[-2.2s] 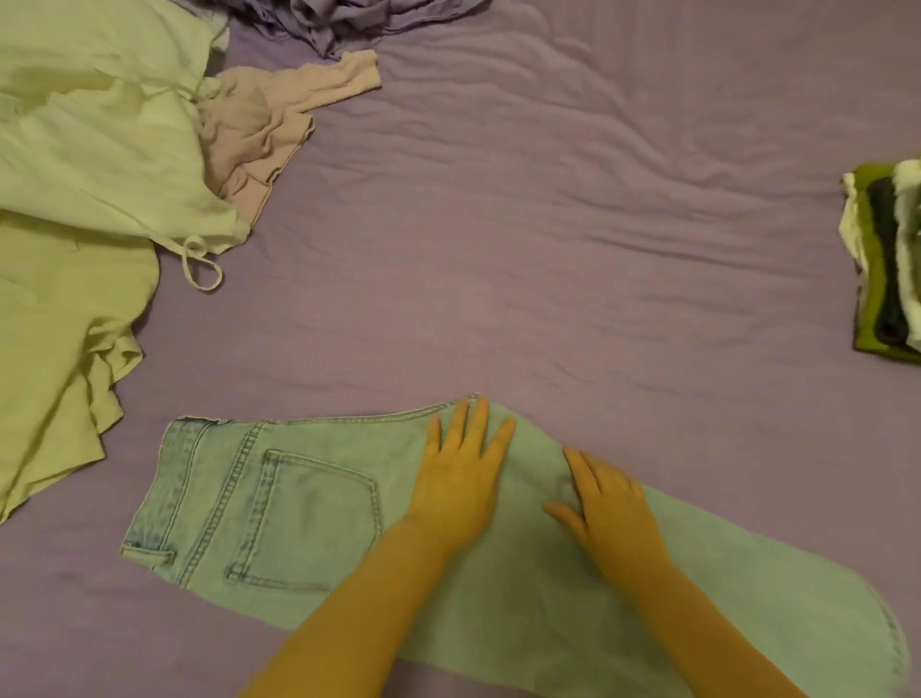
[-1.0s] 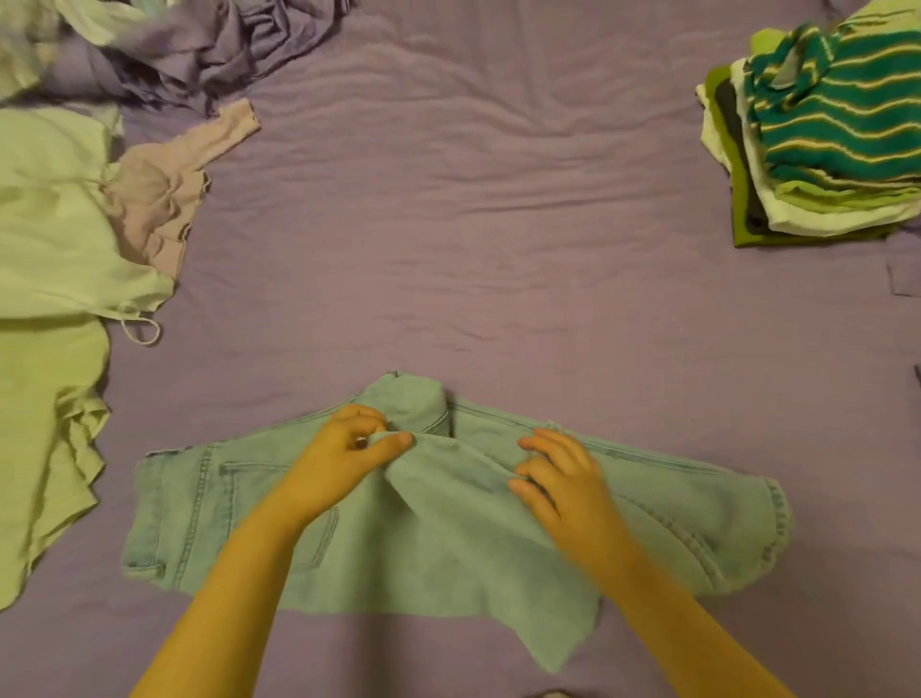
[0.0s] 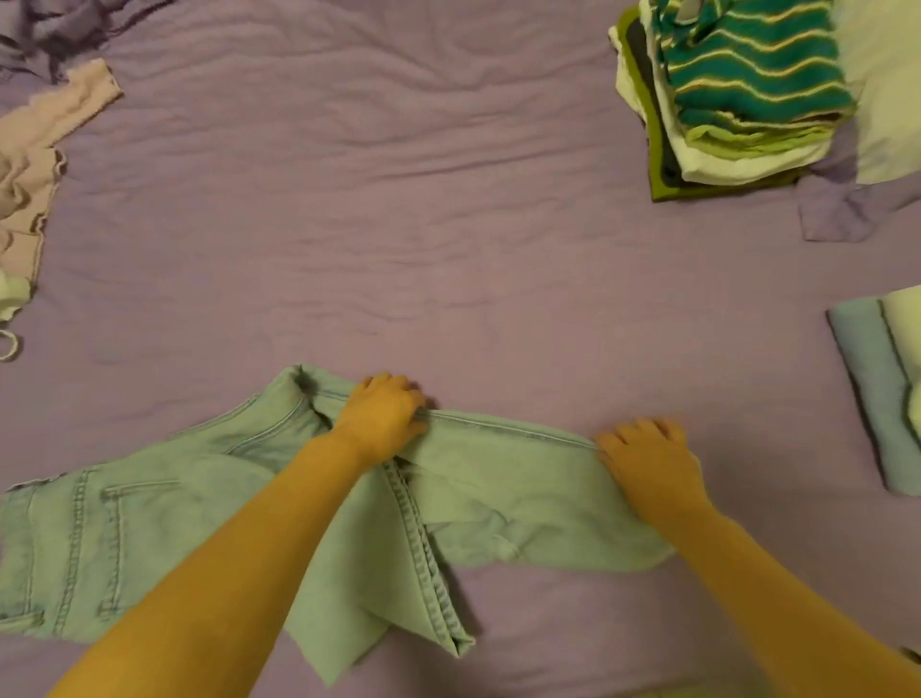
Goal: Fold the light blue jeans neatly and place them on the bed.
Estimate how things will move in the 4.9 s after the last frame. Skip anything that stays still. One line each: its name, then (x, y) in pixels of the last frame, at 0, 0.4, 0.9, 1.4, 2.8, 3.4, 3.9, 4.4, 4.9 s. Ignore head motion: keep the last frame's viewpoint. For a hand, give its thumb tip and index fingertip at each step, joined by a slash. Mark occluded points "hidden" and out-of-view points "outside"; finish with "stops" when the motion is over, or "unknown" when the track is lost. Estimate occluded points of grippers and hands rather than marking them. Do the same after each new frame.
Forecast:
light blue jeans: (353, 511) (387, 487) (383, 475) (396, 471) (396, 474) (394, 478) (397, 489) (424, 427) (437, 437)
left hand: (427, 414)/(427, 393) (430, 344)/(411, 318) (548, 462)/(526, 404) (613, 488)/(591, 428) (475, 519)/(505, 462) (333, 447)/(356, 389) (521, 329)/(510, 342) (652, 305)/(655, 300) (561, 337)/(567, 302)
right hand: (622, 471)/(619, 460) (601, 324)/(604, 284) (614, 411)/(637, 377) (642, 413)/(654, 367) (569, 521)/(542, 473) (399, 559)/(418, 496) (579, 478)/(580, 458) (699, 452)/(708, 422) (659, 333)/(672, 295)

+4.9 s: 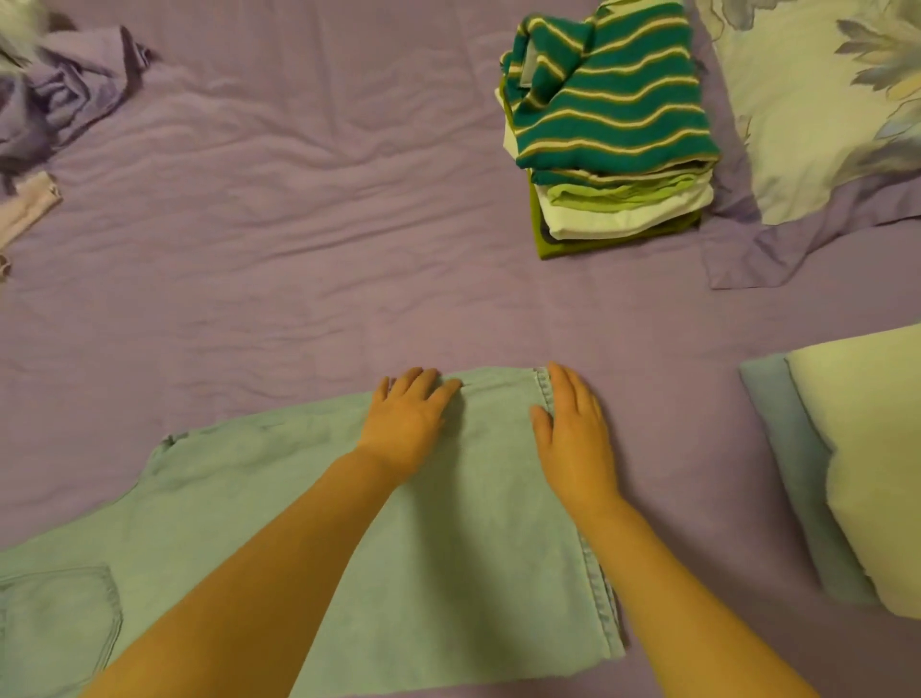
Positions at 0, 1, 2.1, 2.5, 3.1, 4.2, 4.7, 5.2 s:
light blue jeans: (273, 533) (287, 545) (261, 542) (234, 552) (126, 591) (150, 635) (351, 552) (375, 545)
left hand: (441, 410)/(451, 371) (307, 413)/(301, 410) (220, 501)/(213, 469) (158, 570)/(132, 534) outside (16, 593)/(74, 535) (305, 581)/(275, 530) (256, 500)/(256, 455)
right hand: (536, 405)/(552, 361) (448, 420)/(441, 397) (268, 520)/(299, 481) (193, 599)/(217, 531) (13, 696)/(37, 597) (74, 590)/(84, 544) (376, 540)/(417, 475) (380, 535)/(427, 480)

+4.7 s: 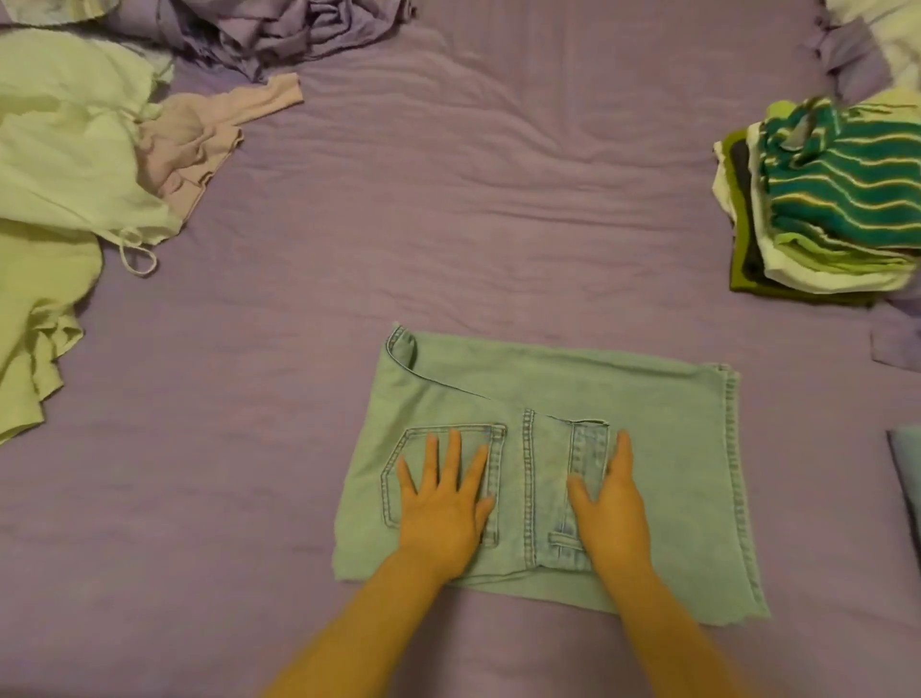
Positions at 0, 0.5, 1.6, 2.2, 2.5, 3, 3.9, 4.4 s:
light blue jeans: (547, 475) (568, 474) (509, 454) (512, 455) (507, 457) (455, 460) (688, 471) (693, 467)
left hand: (493, 489)/(479, 437) (452, 408)/(456, 371) (460, 456)/(444, 403) (465, 467)/(461, 416) (420, 451)/(406, 401) (363, 387)/(368, 364) (632, 501)/(633, 436) (621, 464)/(551, 400)
right hand: (571, 471)/(621, 427) (565, 470)/(617, 437) (472, 440)/(515, 399) (463, 449)/(482, 414) (462, 446)/(485, 414) (338, 421)/(365, 366) (763, 481)/(753, 417) (682, 467)/(751, 427)

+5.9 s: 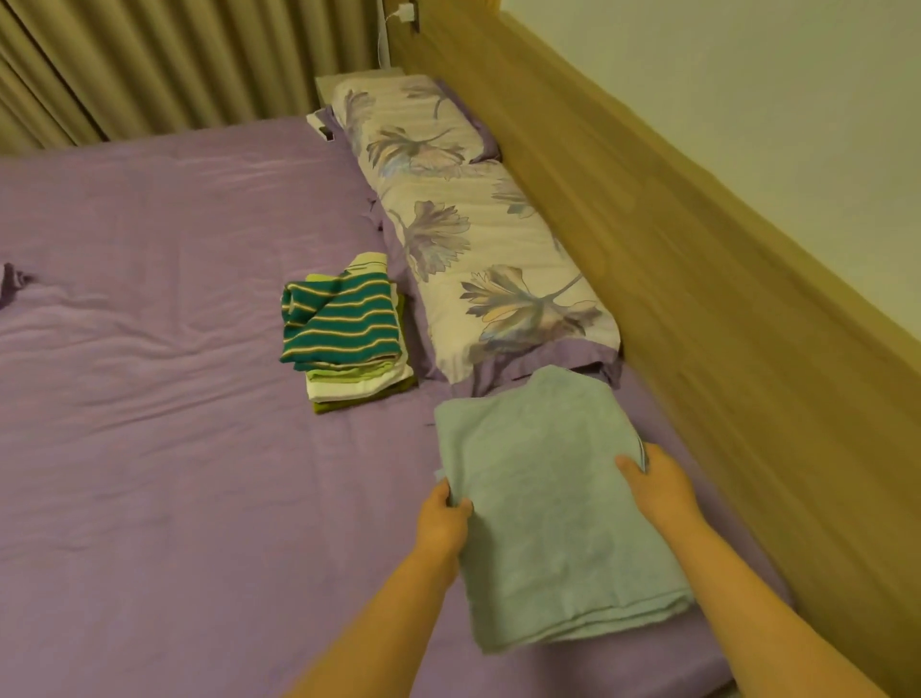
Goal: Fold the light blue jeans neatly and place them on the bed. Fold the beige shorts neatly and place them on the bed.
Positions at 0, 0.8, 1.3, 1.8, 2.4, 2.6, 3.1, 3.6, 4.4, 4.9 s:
light blue jeans: (554, 507) (553, 503) (264, 593) stops
left hand: (466, 503)/(463, 480) (479, 540)/(472, 541) (259, 684)/(262, 684) outside unknown
right hand: (619, 458)/(622, 453) (583, 500)/(609, 464) (349, 628)/(362, 587) outside outside outside outside outside outside unknown

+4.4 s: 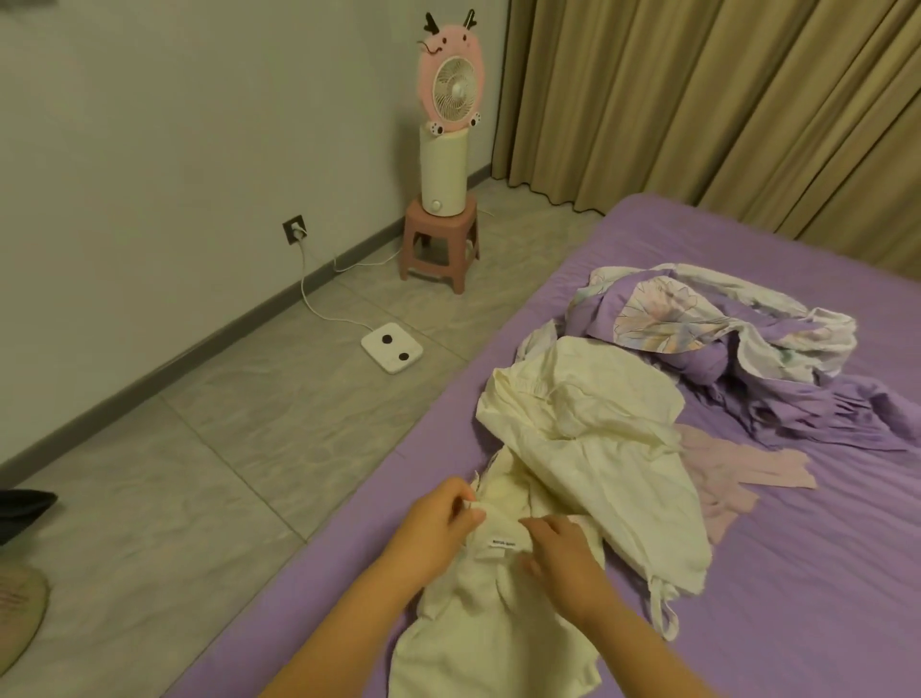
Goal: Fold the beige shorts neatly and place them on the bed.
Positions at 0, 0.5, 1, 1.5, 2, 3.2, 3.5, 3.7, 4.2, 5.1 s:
beige shorts: (497, 597) outside hidden hidden hidden hidden hidden hidden hidden hidden
left hand: (482, 509)/(475, 508) outside unknown
right hand: (520, 548)/(511, 520) outside unknown

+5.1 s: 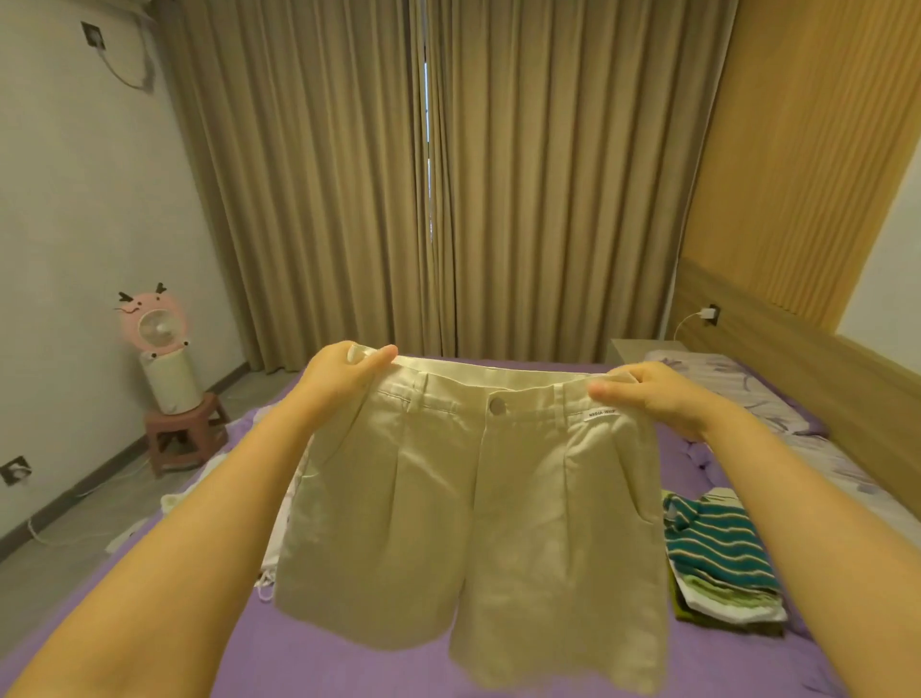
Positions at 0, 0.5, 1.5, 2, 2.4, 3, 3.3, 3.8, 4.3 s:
beige shorts: (475, 518) (478, 519) (441, 563) (430, 542) (454, 578) (424, 542) (416, 551) (502, 580) outside
left hand: (395, 348)/(365, 380) (430, 396)/(420, 408) (433, 405)/(444, 413) (348, 383)/(360, 401) (452, 411)/(439, 428) (419, 388)/(359, 422) (390, 507)/(348, 467) (373, 589)/(401, 565) outside
right hand: (583, 390)/(621, 408) (568, 402)/(553, 390) (469, 447)/(488, 412) (470, 447)/(467, 446) (430, 454)/(436, 470) (538, 549)/(530, 537) (552, 533)/(537, 533) (603, 616)/(598, 618) outside

